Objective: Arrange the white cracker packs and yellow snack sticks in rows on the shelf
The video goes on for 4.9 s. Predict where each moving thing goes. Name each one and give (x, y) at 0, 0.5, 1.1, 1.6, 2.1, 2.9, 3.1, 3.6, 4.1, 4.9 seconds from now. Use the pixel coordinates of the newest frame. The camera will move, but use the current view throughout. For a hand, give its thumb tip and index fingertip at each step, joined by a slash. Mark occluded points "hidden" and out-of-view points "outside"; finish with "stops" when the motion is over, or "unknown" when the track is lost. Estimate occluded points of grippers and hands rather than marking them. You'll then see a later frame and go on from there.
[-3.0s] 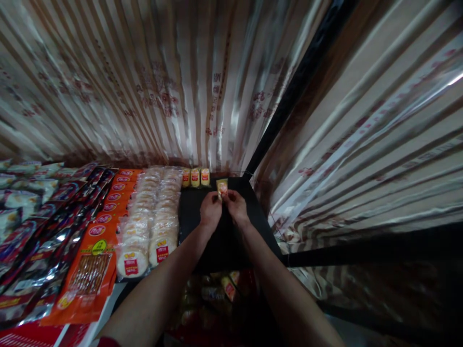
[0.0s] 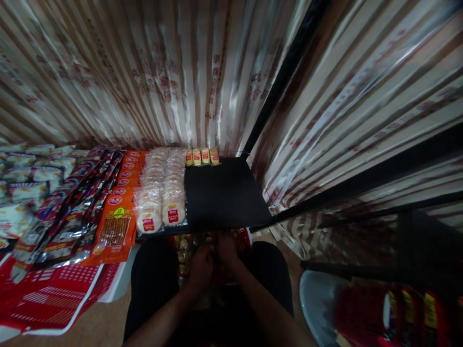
yellow snack pack with red label: hidden hidden (224, 237) (239, 193) (233, 160) (223, 155) stops
left hand: (207, 256)/(215, 252) (213, 270)/(222, 260) (221, 246)/(222, 241) (224, 204)/(226, 193) (223, 177)/(222, 168) (219, 174)/(219, 165) (219, 174)/(220, 165) (227, 176)/(232, 172) (232, 269)/(232, 257) (196, 241)/(192, 239)

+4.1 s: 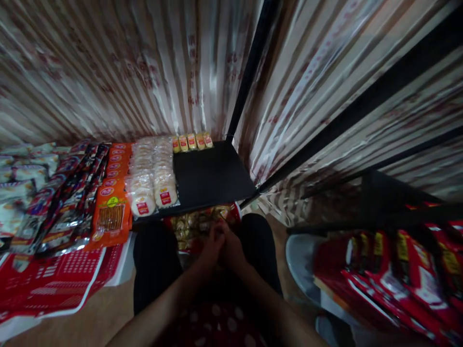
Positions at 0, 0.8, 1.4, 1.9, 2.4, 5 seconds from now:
yellow snack pack with red label: hidden hidden hidden (201, 229) (209, 220) (180, 153)
left hand: (224, 236)/(224, 227) (192, 220)/(188, 220) (202, 241)/(206, 236) (190, 240)/(196, 237) (195, 223)/(195, 218) (186, 157)/(183, 153)
right hand: (218, 240)/(214, 237) (204, 230)/(198, 222) (205, 226)/(203, 228) (211, 230)/(213, 228) (215, 221)/(213, 210) (185, 160)/(185, 155)

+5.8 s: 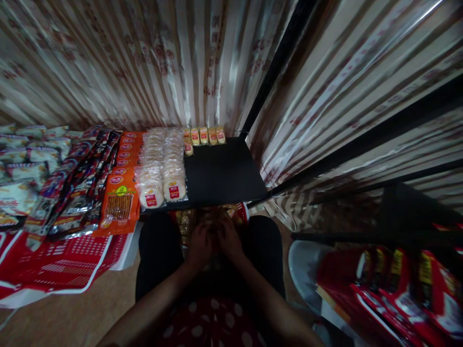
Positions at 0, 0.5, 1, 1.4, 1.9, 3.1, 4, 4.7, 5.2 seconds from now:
yellow snack pack with red label: hidden hidden (212, 220) (217, 228) (214, 212) (204, 155) (199, 143) stops
left hand: (207, 237)/(212, 229) (212, 238)/(210, 226) (208, 232)/(207, 217) (211, 232)/(211, 221) (213, 221)/(212, 214) unknown
right hand: (221, 231)/(216, 223) (225, 227)/(221, 216) (218, 223)/(218, 223) (228, 229)/(226, 223) (223, 214)/(222, 213) (206, 157)/(208, 157) (201, 145)/(203, 145) (200, 147)/(201, 147) (204, 152)/(205, 149)

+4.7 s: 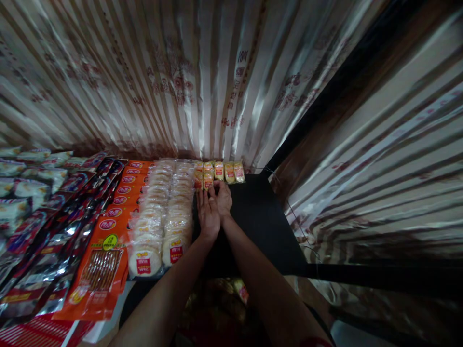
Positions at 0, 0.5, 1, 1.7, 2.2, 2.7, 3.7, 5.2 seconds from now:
yellow snack pack with red label: hidden hidden hidden hidden hidden hidden (245, 332) (223, 181)
left hand: (210, 199)/(207, 191) (213, 203)/(213, 194) (230, 297)/(235, 276) (198, 296)/(192, 278) (195, 288)/(193, 280) (198, 303)/(197, 292) outside/(235, 325) (221, 208)/(219, 196)
right hand: (213, 186)/(213, 185) (217, 194)/(218, 189) (234, 283)/(226, 269) (207, 311)/(201, 296) unknown

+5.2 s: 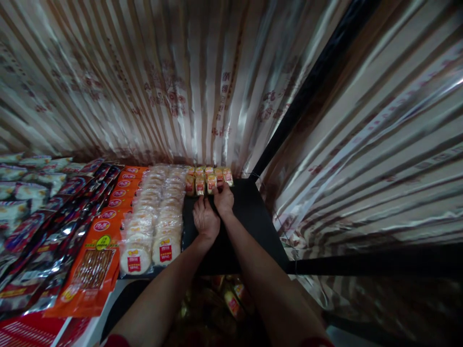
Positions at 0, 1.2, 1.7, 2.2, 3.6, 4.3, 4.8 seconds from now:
yellow snack pack with red label: hidden hidden hidden hidden hidden (216, 312) (227, 254)
left hand: (210, 209)/(208, 198) (209, 211)/(210, 198) (211, 210)/(211, 198) (211, 218)/(215, 206) (206, 302)/(207, 295) (214, 301)/(214, 301) (222, 261)/(222, 252)
right hand: (215, 187)/(217, 186) (216, 188)/(215, 188) (216, 187)/(215, 185) (236, 261)/(234, 254) (212, 312)/(211, 289) (213, 332)/(221, 297) (228, 270)/(230, 249)

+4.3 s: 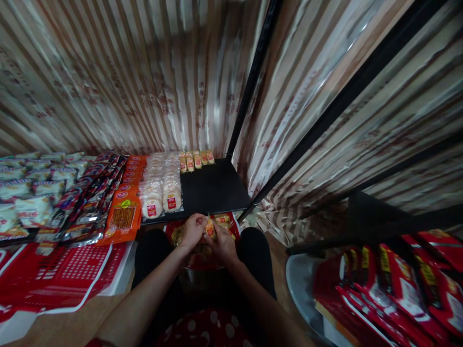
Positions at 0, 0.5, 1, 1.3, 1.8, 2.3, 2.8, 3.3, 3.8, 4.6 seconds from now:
yellow snack pack with red label: (209, 228) (213, 199) (214, 177) (212, 165) (207, 160) stops
left hand: (207, 217)/(207, 220) (210, 200)/(210, 197) (210, 180)/(211, 175) (206, 176)/(209, 172) (204, 175)/(204, 167) (206, 174)/(207, 169) (215, 211)/(219, 207) (198, 244)/(204, 238) (207, 230)/(211, 230) (201, 234)/(204, 232)
right hand: (208, 234)/(211, 220) (214, 204)/(215, 194) (214, 182)/(219, 173) (212, 171)/(215, 164) (208, 163)/(209, 160) (209, 166)/(209, 162) (220, 208)/(216, 203) (211, 241)/(206, 236) (214, 225)/(214, 222) (206, 228)/(205, 223)

